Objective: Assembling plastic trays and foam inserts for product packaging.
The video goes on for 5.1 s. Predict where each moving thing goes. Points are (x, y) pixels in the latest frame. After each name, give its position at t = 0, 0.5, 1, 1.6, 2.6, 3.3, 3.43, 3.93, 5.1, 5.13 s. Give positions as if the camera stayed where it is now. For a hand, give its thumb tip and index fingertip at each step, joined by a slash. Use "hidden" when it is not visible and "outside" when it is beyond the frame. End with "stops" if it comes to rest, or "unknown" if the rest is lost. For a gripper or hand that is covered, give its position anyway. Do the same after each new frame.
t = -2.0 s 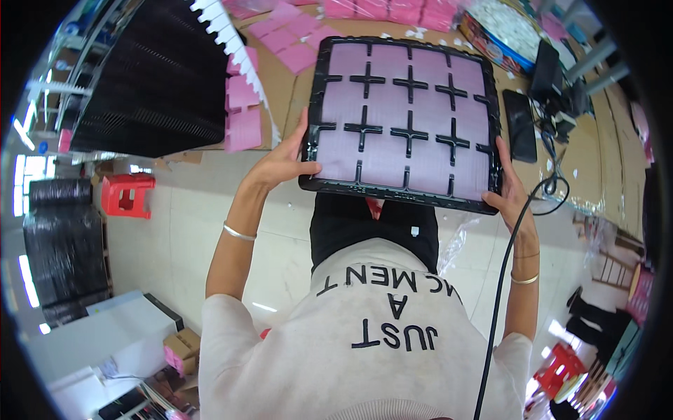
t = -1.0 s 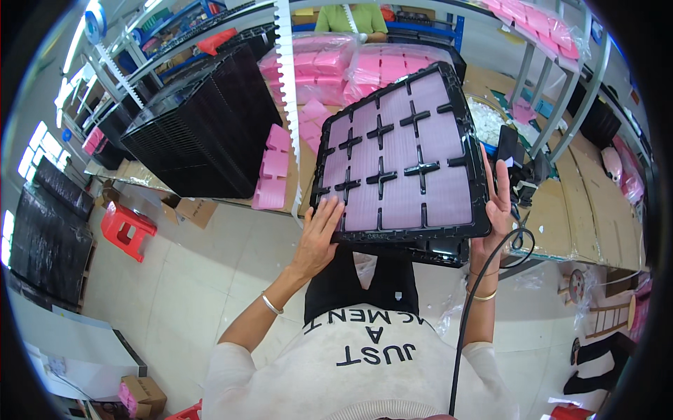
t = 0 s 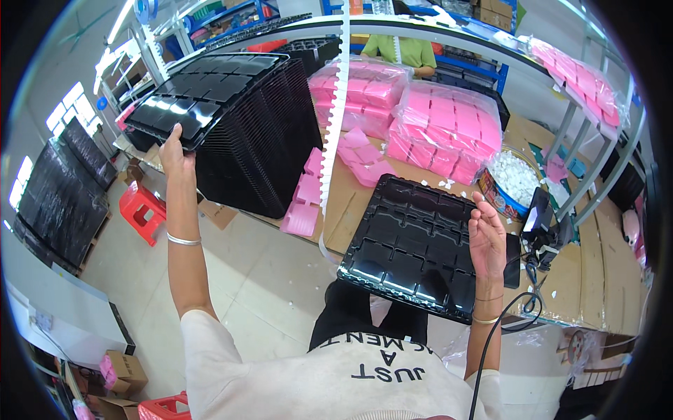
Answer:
black plastic tray: (205, 89) (209, 95) (222, 141) (199, 95) (229, 75) (230, 89) (232, 87) (228, 95) hidden hidden
white notched adhesive strip: (335, 121) (335, 121) (335, 121) (335, 121) (335, 121) (335, 121) (335, 121) (329, 141) (347, 200) (345, 197)
left hand: (179, 121)/(177, 120) (170, 126)/(172, 123) (124, 174)/(132, 160) (97, 89)/(103, 81) (222, 96)/(226, 85) (210, 112)/(211, 106) (212, 108)/(214, 103) (215, 117)/(219, 106) (365, 248)/(366, 253) (365, 249)/(366, 255)
right hand: (481, 222)/(481, 200) (449, 206)/(446, 188) (313, 152)/(291, 145) (296, 164)/(279, 156) (239, 102)/(238, 96) (335, 168)/(341, 142) (333, 170)/(347, 145) (327, 191)/(318, 194) (380, 259)/(381, 261) (381, 259)/(383, 262)

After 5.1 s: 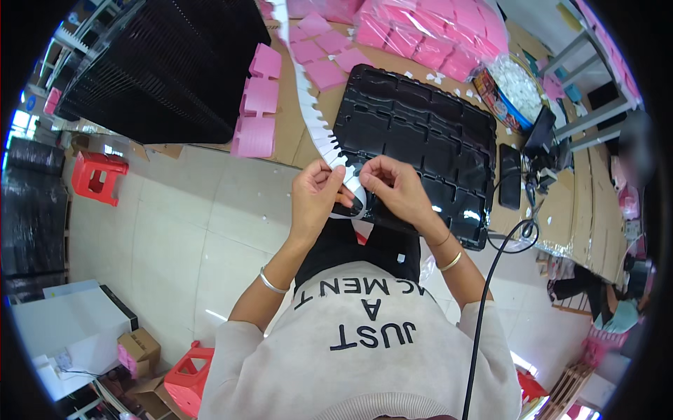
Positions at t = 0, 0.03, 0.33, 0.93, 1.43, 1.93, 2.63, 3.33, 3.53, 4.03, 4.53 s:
white notched adhesive strip: (312, 115) (309, 111) (278, 92) (234, 90) (300, 66) (307, 134) (307, 118) (364, 109) (337, 124) (338, 138) (320, 114)
small white adhesive tab: hidden hidden (369, 104) (370, 84) hidden hidden hidden hidden hidden hidden hidden
small white adhesive tab: hidden hidden hidden hidden hidden hidden hidden hidden (349, 221) (373, 227) (461, 227)
left hand: (341, 167)/(343, 172) (341, 167)/(343, 174) (290, 174)/(291, 183) (295, 218)/(295, 217) (325, 201)/(325, 205) (323, 201)/(326, 206) (297, 221)/(300, 226) (326, 202)/(331, 211) (331, 205)/(335, 212) (364, 221)/(366, 219) (348, 228)/(348, 230)
right hand: (362, 177)/(363, 179) (363, 177)/(365, 180) (380, 96)/(382, 91) (376, 78)/(377, 75) (357, 103)/(357, 98) (347, 196)/(345, 189) (352, 182)/(356, 179) (345, 198)/(343, 193) (357, 215)/(360, 207) (380, 225)/(380, 216) (470, 226)/(470, 220)

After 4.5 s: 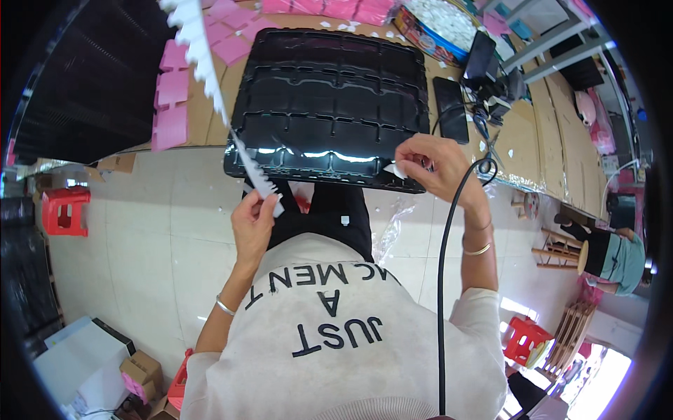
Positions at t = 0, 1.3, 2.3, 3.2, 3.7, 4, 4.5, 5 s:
white notched adhesive strip: (210, 84) (285, 105) (136, 57) (91, 74) outside stops
small white adhesive tab: hidden (360, 203) (404, 69) (407, 66) hidden hidden hidden hidden
left hand: (276, 194)/(278, 197) (344, 190)/(343, 184) (188, 161)/(187, 166) (183, 158)/(177, 159) (216, 95)/(217, 87) outside outside outside
right hand: (405, 165)/(405, 159) (365, 200)/(368, 193) (414, 66)/(413, 62) (411, 62)/(411, 59) (455, 24)/(453, 21) (454, 23)/(456, 23) outside outside

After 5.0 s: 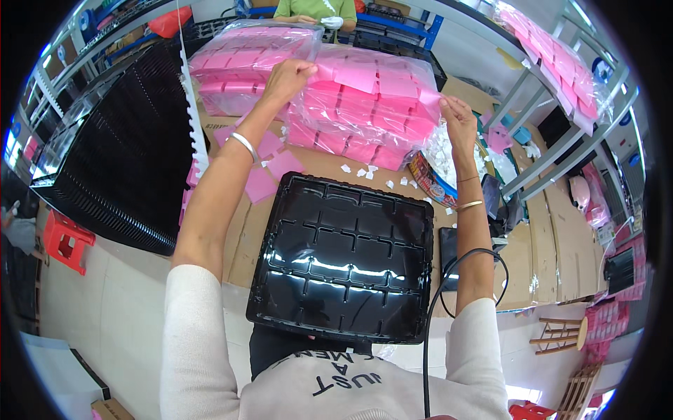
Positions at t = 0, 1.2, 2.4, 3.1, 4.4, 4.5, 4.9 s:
pink foam insert: (373, 79) (355, 260) (350, 256) stops
smartphone: (489, 197) (489, 197) (489, 197) (484, 191) (408, 166) stops
left hand: (316, 71)/(315, 68) (268, 276)/(273, 271) (281, 263)/(288, 248) (342, 266)/(354, 240) (307, 217)/(296, 186) (299, 196)/(279, 168) (294, 191)/(283, 173)
right hand: (441, 102)/(443, 94) (414, 311)/(413, 303) (449, 240)/(475, 222) (468, 199)/(498, 188) (419, 221)/(444, 201) (413, 219)/(442, 199) (414, 216)/(431, 197)

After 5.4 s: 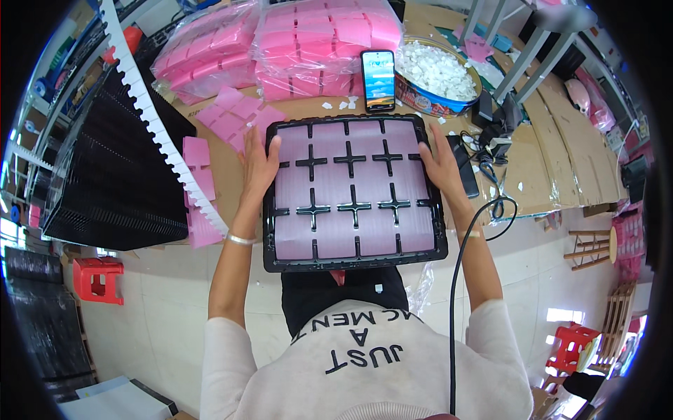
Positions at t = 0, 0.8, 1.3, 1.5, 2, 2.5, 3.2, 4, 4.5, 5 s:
black plastic tray: (352, 189) (351, 188) (352, 186) (354, 184) (351, 182) (24, 203) (72, 139) (76, 135) (51, 164) (69, 151)
left hand: (274, 140)/(254, 128) (283, 238)/(257, 199) (284, 241)/(262, 198) (301, 249)/(272, 201) (264, 247)/(275, 220) (30, 252)/(34, 244) (55, 181)/(47, 193) (60, 176)/(55, 168) (76, 163)/(71, 157) (37, 201)/(36, 191)
right hand: (421, 147)/(432, 124) (432, 234)/(447, 192) (430, 238)/(444, 188) (439, 241)/(447, 189) (513, 213)/(488, 143) (440, 176)/(430, 141) (345, 174)/(335, 155) (277, 198)/(263, 192) (268, 207)/(255, 204) (269, 214)/(259, 213)

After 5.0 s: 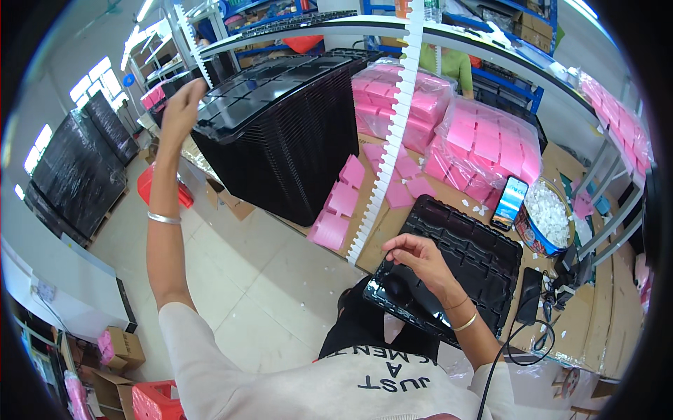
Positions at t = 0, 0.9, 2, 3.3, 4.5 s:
black plastic tray: (271, 86) (265, 81) (211, 90) stops
white notched adhesive strip: (395, 136) (395, 136) (395, 136) (360, 189) (360, 177)
left hand: (205, 90)/(205, 83) (207, 99)/(210, 104) (269, 176)/(276, 166) (382, 266)/(382, 274) (362, 297)/(356, 302)
right hand: (394, 254)/(386, 249) (401, 270)/(393, 266) (373, 233)/(375, 218) (395, 273)/(398, 273) (431, 205)/(435, 203)

